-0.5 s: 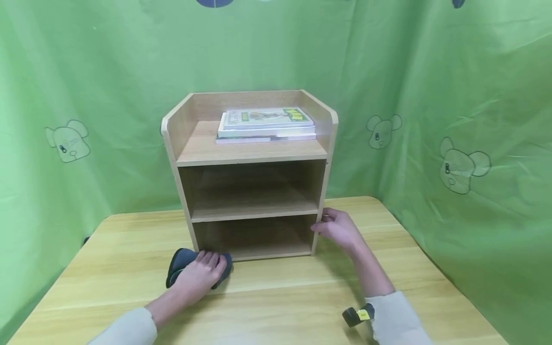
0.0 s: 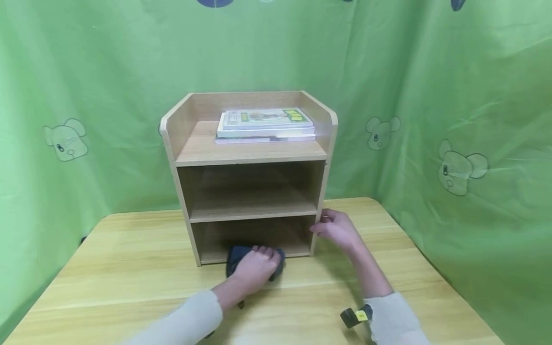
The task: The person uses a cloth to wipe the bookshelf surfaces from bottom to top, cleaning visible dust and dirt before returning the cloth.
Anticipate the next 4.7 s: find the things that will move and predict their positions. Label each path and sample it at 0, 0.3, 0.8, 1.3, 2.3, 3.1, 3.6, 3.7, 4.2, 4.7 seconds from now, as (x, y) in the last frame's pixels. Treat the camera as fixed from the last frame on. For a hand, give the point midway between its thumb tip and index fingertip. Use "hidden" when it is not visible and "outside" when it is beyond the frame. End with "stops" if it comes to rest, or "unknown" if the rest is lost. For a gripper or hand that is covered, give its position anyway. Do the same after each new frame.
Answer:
dark blue-gray and green cloth: (254, 262) (284, 260) (278, 259) (228, 263) (248, 260) (274, 260) (251, 261) (252, 265) stops
left hand: (284, 257) (311, 259) (306, 265) (255, 265) (276, 262) (303, 264) (278, 262) (280, 265) (285, 261) (292, 270)

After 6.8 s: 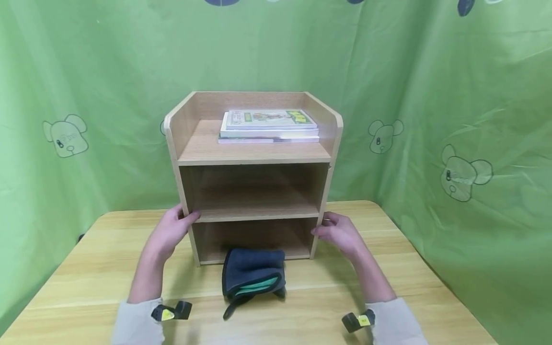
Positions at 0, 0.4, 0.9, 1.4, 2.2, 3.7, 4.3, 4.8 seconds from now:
dark blue-gray and green cloth: (254, 273) (254, 273) (254, 273) (254, 273) (249, 274) (247, 267) (265, 219) (346, 97)
right hand: (328, 222) (326, 222) (327, 223) (321, 252) (258, 274) (266, 263) (293, 217) (375, 105)

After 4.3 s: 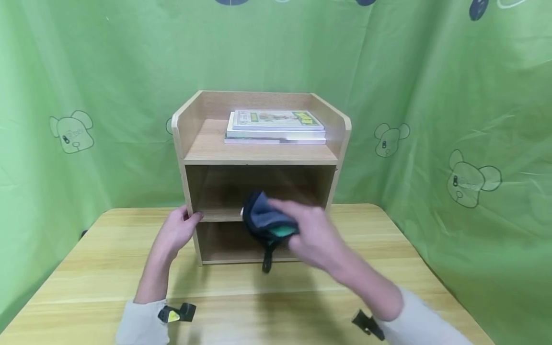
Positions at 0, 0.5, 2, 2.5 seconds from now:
dark blue-gray and green cloth: (270, 220) (356, 99) (334, 112) (324, 112)
right hand: (298, 218) (385, 108) (348, 109) (342, 108)

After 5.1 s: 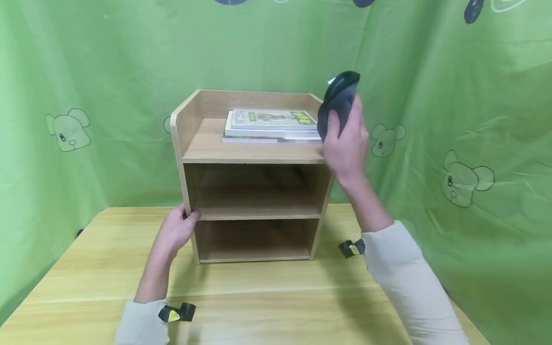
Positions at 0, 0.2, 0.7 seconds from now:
dark blue-gray and green cloth: (338, 103) (330, 103) (322, 106)
right hand: (354, 101) (347, 98) (334, 104)

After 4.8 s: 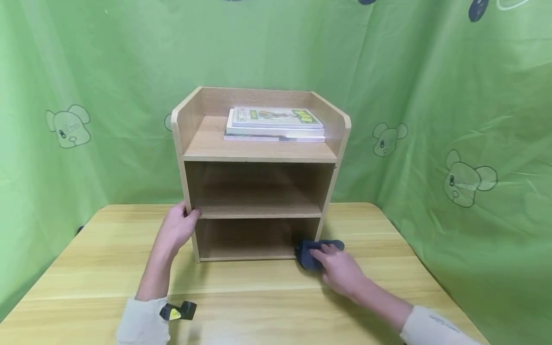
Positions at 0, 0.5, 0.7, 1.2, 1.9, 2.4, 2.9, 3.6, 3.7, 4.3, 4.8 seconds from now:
dark blue-gray and green cloth: (316, 254) (314, 261) (313, 261) (313, 255) (329, 205) (348, 143) (340, 145) (323, 222) (322, 229) (313, 257) (315, 262)
right hand: (331, 258) (331, 264) (332, 264) (333, 257) (350, 204) (368, 142) (360, 154) (340, 229) (338, 235) (331, 259) (330, 265)

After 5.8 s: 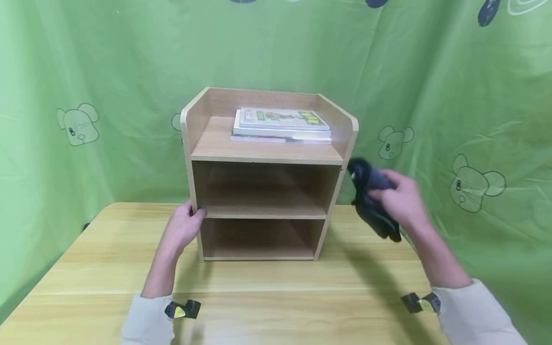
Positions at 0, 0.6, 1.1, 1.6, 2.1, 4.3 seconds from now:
dark blue-gray and green cloth: (372, 196) (363, 141) (346, 191) (329, 246) (332, 253) (338, 230)
right hand: (381, 184) (375, 117) (353, 165) (335, 215) (338, 224) (347, 207)

